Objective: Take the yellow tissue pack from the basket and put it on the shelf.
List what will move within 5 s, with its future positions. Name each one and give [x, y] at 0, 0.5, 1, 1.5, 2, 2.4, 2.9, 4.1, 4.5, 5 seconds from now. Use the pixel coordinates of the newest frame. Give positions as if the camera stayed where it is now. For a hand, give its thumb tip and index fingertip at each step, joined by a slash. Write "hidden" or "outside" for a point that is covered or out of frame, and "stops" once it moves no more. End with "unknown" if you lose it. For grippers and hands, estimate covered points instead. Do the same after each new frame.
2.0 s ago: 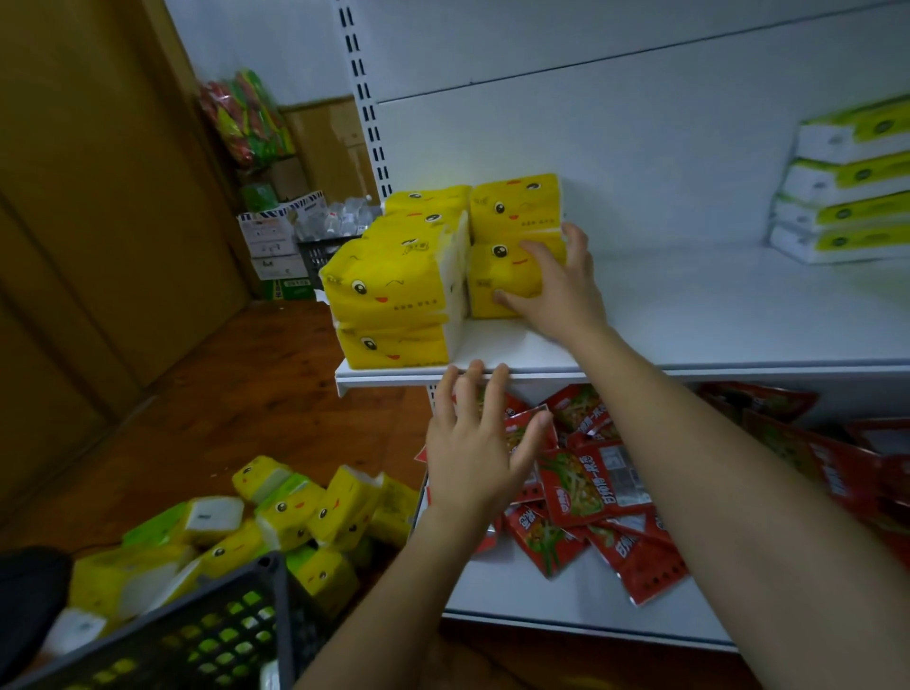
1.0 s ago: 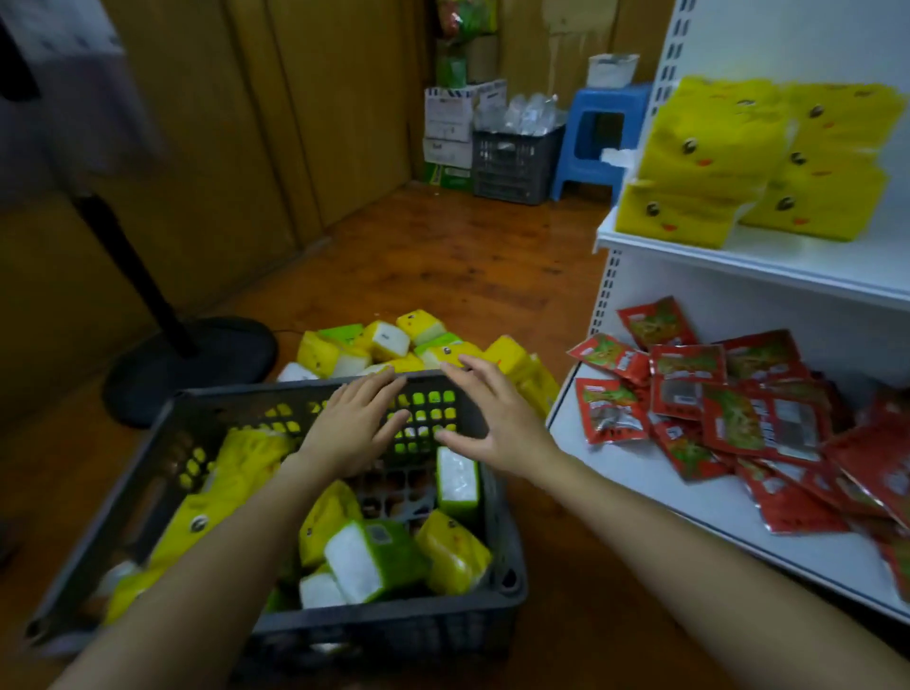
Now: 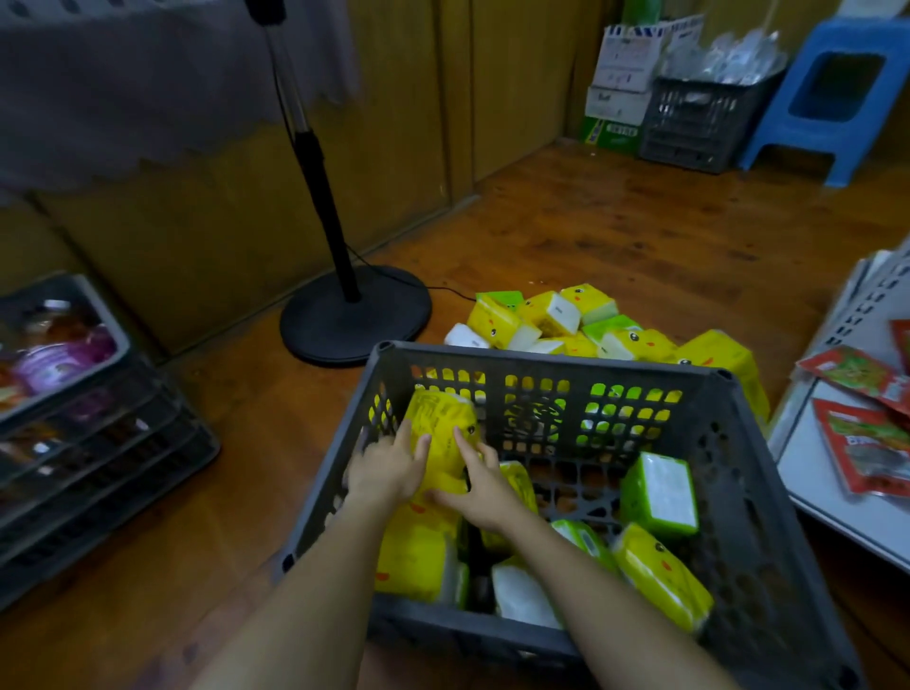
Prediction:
yellow tissue pack: [441, 425] [440, 422] [449, 418] [498, 396] [590, 277] outside hidden outside outside outside
left hand: [425, 432]/[406, 415] [437, 431]/[424, 417] [426, 416]/[402, 410] [494, 355]/[445, 335] [561, 253]/[532, 245] outside unknown
right hand: [425, 494]/[455, 424] [431, 454]/[480, 407] [431, 436]/[500, 411] [505, 432]/[546, 337] [626, 297]/[692, 254] outside unknown

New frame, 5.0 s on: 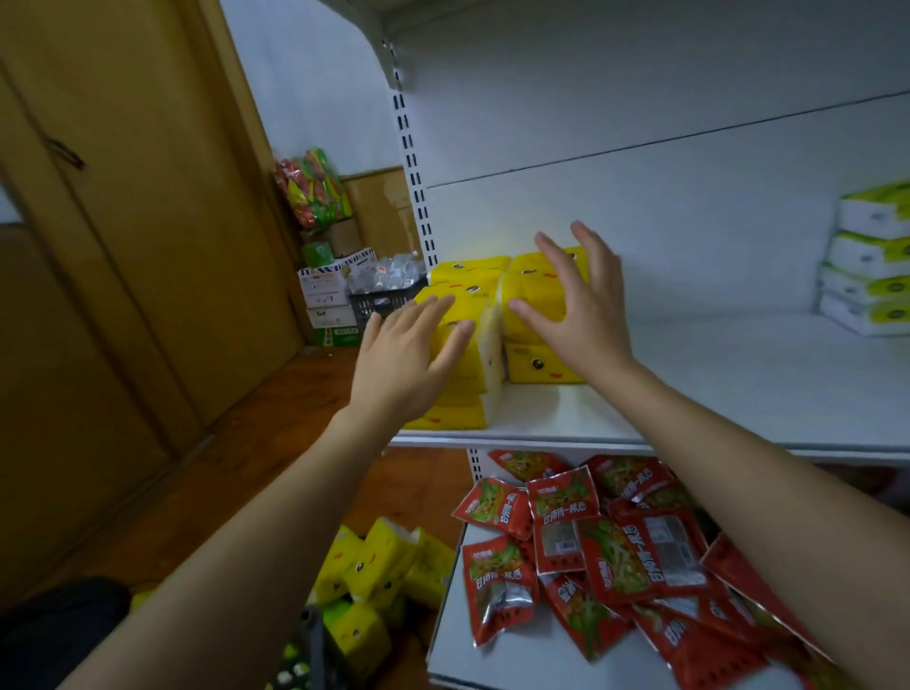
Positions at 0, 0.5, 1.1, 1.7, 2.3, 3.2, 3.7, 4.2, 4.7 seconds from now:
yellow tissue pack: outside outside outside outside [32, 649] [562, 321] [567, 394] [552, 385] [544, 396]
left hand: [475, 323]/[455, 289] [139, 552]/[142, 508] outside outside outside [497, 308]/[476, 250] [550, 422]/[533, 375] [555, 435]/[526, 383] [520, 457]/[503, 401]
right hand: [512, 294]/[538, 238] [161, 549]/[171, 471] outside outside outside/[103, 572] [542, 361]/[633, 263] [558, 426]/[636, 346] [556, 412]/[636, 350] [562, 394]/[639, 341]

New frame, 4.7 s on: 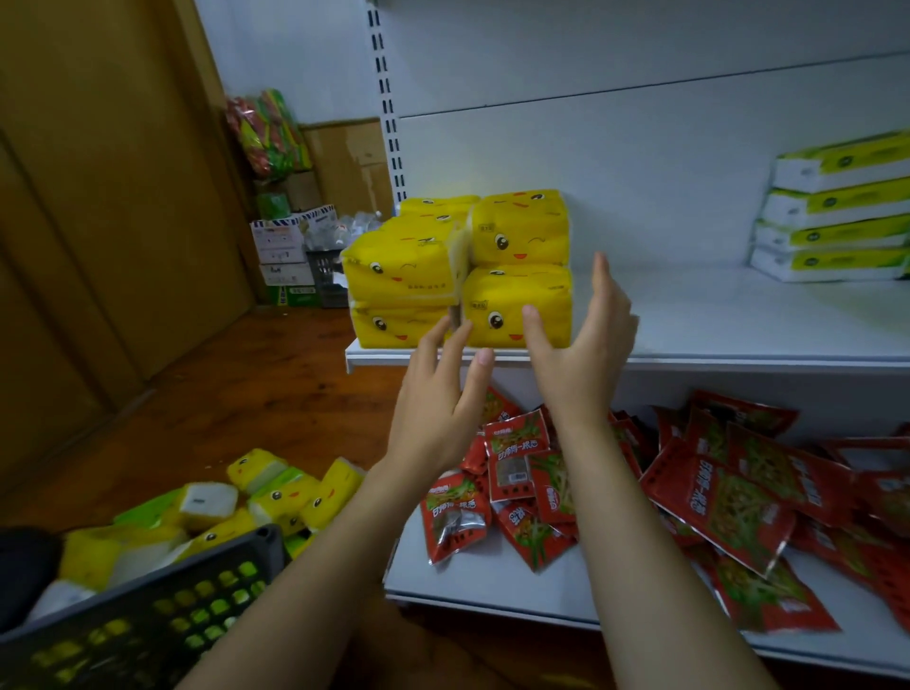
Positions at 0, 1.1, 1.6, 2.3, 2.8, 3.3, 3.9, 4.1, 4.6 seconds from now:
yellow tissue pack: outside outside outside outside [60, 448] [395, 230] [535, 252] [534, 253] [515, 251]
left hand: [487, 350]/[471, 310] outside unknown
right hand: [528, 299]/[600, 254] outside outside outside/[3, 604] [71, 441]/[101, 360] [402, 248]/[447, 154] [542, 262]/[601, 209] [544, 264]/[618, 221] [549, 266]/[619, 213]

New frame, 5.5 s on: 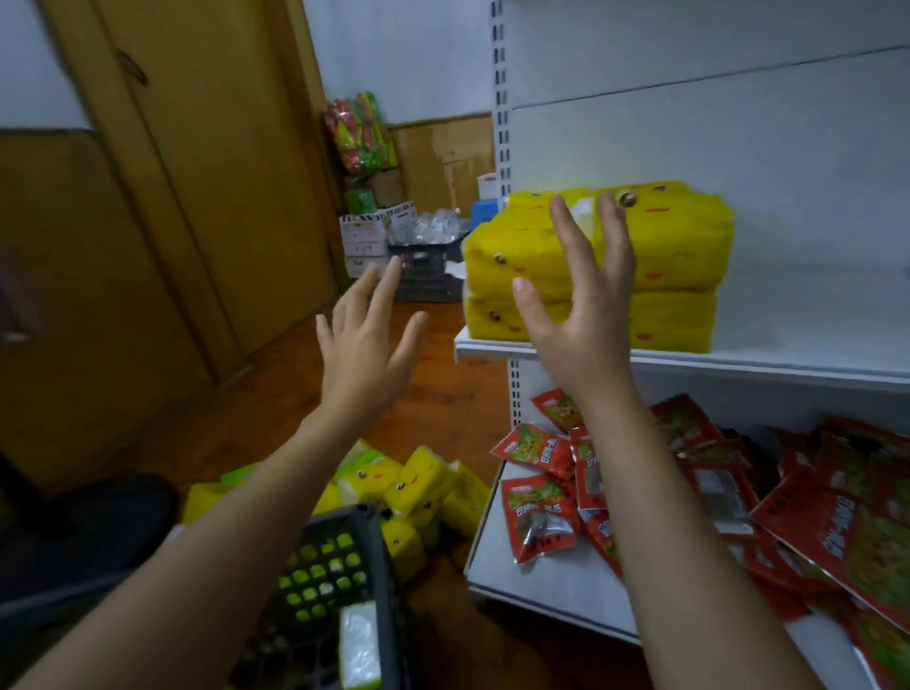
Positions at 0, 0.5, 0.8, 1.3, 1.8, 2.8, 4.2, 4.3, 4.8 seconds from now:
yellow tissue pack: outside outside outside outside outside outside [728, 254] [736, 252] [786, 203]
left hand: [422, 309]/[395, 253] [118, 525]/[86, 484] [61, 657]/[66, 661] outside/[90, 684] [62, 666]/[41, 647] outside [783, 206]/[723, 181] [771, 200]/[711, 174] [475, 220]/[445, 193]
right hand: [521, 270]/[555, 200] [188, 561]/[189, 486] outside/[131, 623] outside/[147, 659] outside/[129, 623] outside [722, 266]/[775, 222] [737, 249]/[803, 202] [574, 116]/[599, 54]

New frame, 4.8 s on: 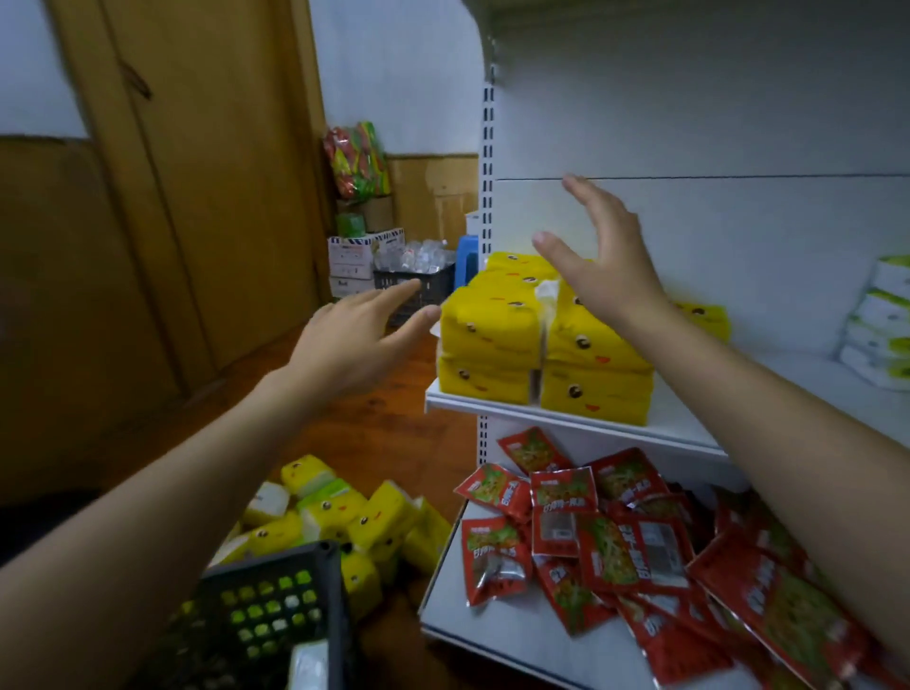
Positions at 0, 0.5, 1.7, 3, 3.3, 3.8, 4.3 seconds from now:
left hand: [447, 306]/[425, 271] [162, 521]/[173, 520] outside outside outside outside outside/[191, 672]
right hand: [535, 230]/[561, 177] [154, 528]/[178, 465] outside outside outside/[220, 687] outside/[219, 666] [204, 684]/[233, 677]

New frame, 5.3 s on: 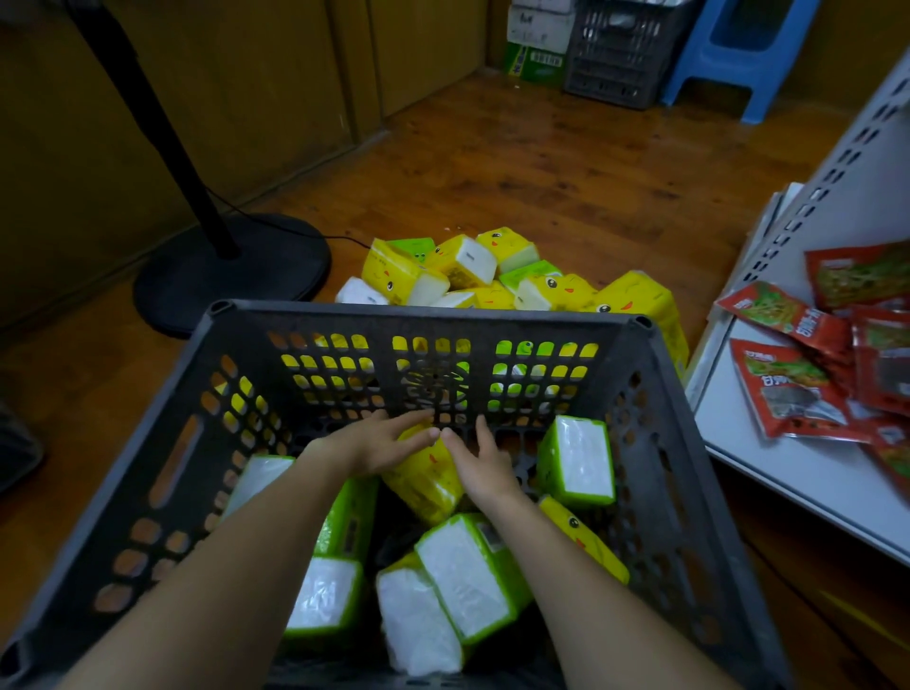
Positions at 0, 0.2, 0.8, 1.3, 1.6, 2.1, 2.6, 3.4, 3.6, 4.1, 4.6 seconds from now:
yellow tissue pack: [425, 474] [429, 460] [422, 415] hidden hidden hidden outside outside outside outside hidden
left hand: [443, 429]/[435, 408] [430, 421]/[424, 399] [409, 389]/[413, 339] unknown
right hand: [444, 426]/[478, 412] [430, 434]/[474, 403] [412, 416]/[460, 348] unknown

